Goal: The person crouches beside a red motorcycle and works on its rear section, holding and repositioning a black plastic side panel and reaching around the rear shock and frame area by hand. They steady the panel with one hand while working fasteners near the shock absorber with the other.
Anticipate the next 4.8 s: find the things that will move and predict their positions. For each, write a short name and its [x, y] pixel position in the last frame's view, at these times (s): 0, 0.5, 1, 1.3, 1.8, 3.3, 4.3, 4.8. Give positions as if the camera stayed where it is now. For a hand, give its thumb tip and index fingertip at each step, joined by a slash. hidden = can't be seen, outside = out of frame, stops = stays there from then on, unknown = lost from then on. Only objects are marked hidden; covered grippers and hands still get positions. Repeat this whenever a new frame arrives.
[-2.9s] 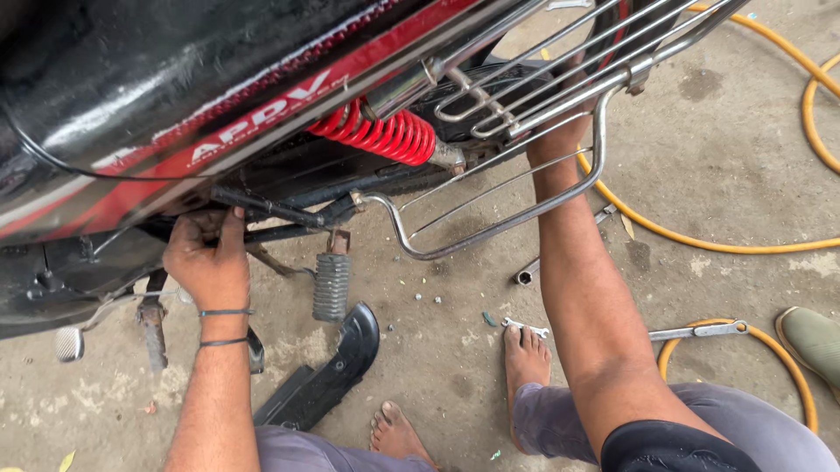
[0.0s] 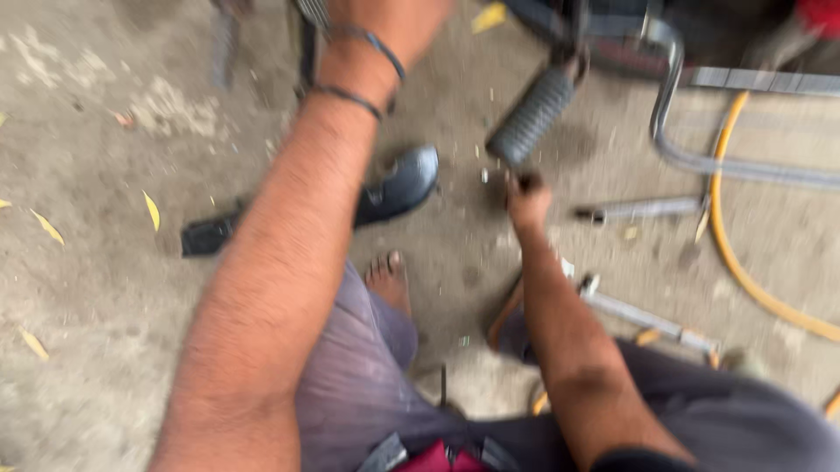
black plastic upper chain cover panel: hidden hidden hidden outside outside outside [703, 4] [711, 3]
right hand: [508, 171]/[514, 176] [479, 179]/[490, 173] [438, 191]/[447, 183] [513, 166]/[511, 164] [755, 94]/[758, 83] [756, 41]/[745, 44] [772, 27]/[750, 42] [779, 26]/[758, 34]

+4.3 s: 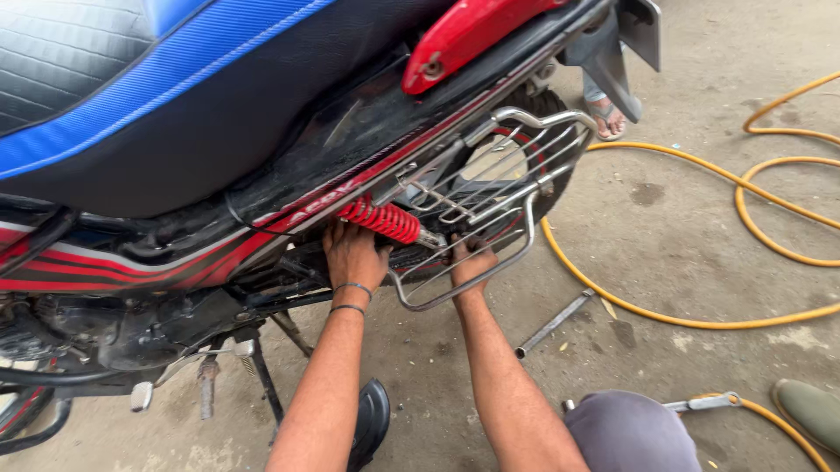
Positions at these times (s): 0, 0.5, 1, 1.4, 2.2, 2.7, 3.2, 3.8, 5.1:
left hand: [389, 250]/[374, 219] [388, 249]/[376, 221] [387, 249]/[374, 218] [388, 250]/[374, 220] [386, 251]/[374, 219] [387, 249]/[374, 220] [386, 248]/[373, 218] [386, 250]/[364, 241] [404, 257]/[393, 216]
right hand: [454, 229]/[457, 236] [454, 228]/[456, 232] [452, 232]/[460, 237] [453, 232]/[460, 241] [454, 234]/[458, 247] [453, 228]/[460, 233] [453, 233]/[461, 235] [454, 234]/[456, 235] [456, 246]/[467, 236]

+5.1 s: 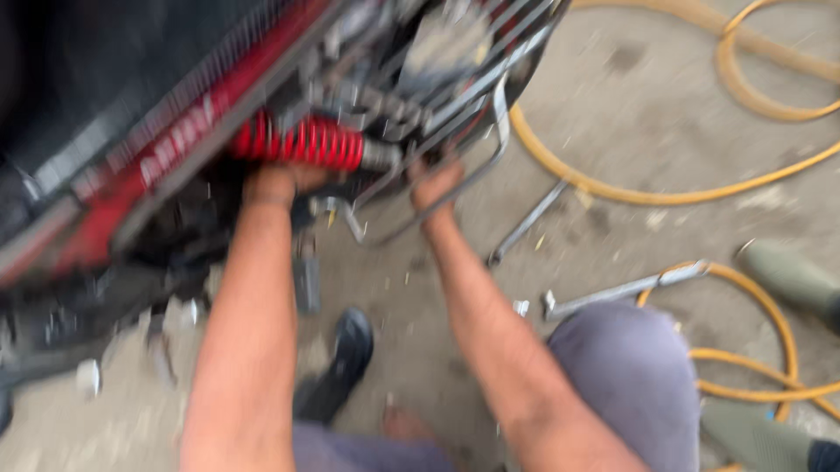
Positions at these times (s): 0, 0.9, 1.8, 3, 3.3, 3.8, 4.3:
black plastic upper chain cover panel: [352, 181] [323, 194] [349, 187] [349, 183] [351, 181] stops
left hand: [353, 174]/[330, 123] [327, 186]/[302, 157] [346, 181]/[336, 148] [347, 178]/[319, 135] [346, 180]/[320, 136] [348, 179]/[316, 130] [350, 177]/[317, 128]
right hand: [413, 151]/[425, 136] [406, 159]/[410, 156] [410, 152]/[418, 150] [405, 153]/[414, 158] stops

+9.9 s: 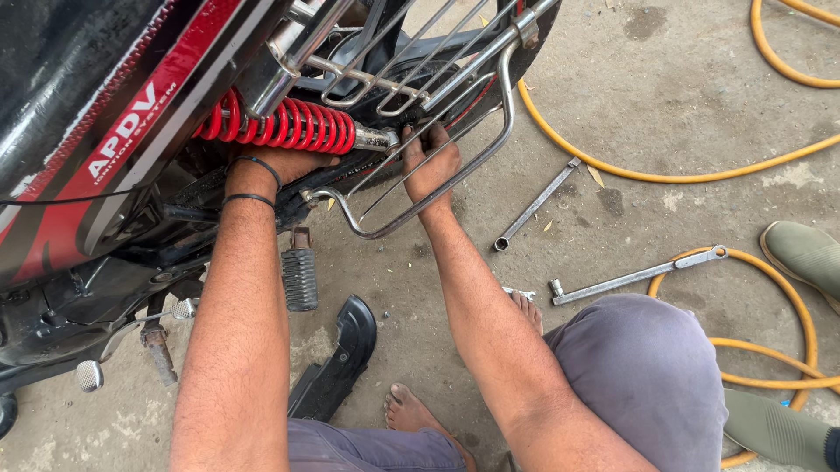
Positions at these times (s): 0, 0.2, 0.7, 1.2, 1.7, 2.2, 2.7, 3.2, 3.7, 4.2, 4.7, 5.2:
black plastic upper chain cover panel: [346, 163] [347, 163] [344, 165] [330, 170] [333, 170] [333, 169] [335, 168] [338, 167] [337, 166] [277, 161] stops
left hand: [342, 164]/[317, 123] [344, 163]/[316, 117] [340, 167]/[323, 126] [319, 170]/[291, 142] [319, 173]/[294, 146] [322, 172]/[295, 145] [324, 172]/[297, 146] [325, 170]/[300, 141] [332, 166]/[307, 140] [322, 270]/[297, 243] [357, 262]/[357, 251] [239, 253]/[226, 236]
right hand: [408, 129]/[412, 139] [413, 125]/[411, 140] [416, 134]/[420, 130] [406, 144]/[410, 137] [395, 144]/[403, 140] [399, 139]/[405, 138] [403, 134]/[404, 143] [406, 132]/[406, 146] [403, 136]/[411, 138] [433, 167]/[443, 166] [384, 253]/[393, 249] [327, 316]/[325, 291]

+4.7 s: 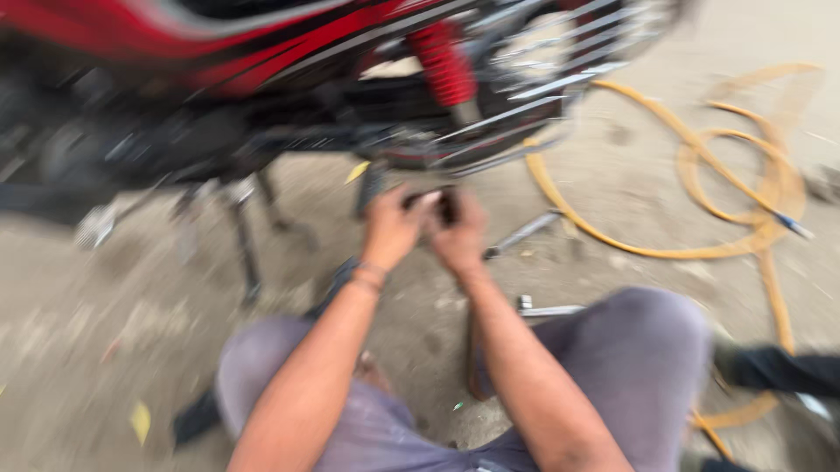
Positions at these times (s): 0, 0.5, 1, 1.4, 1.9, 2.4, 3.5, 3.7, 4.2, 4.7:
black plastic upper chain cover panel: [394, 102] [394, 102] [394, 102] [394, 102] [394, 102] [394, 102] [378, 106] [373, 106] stops
left hand: [427, 193]/[423, 189] [322, 159]/[317, 142] [304, 129]/[292, 130] [306, 135]/[297, 137] stops
right hand: [432, 205]/[442, 204] [405, 217]/[412, 196] [420, 243]/[438, 233] [444, 238]/[452, 228] [448, 238]/[454, 227] [454, 238]/[460, 228] [356, 118]/[376, 77] [351, 116]/[367, 78] [354, 120]/[383, 77] [351, 117]/[376, 76]

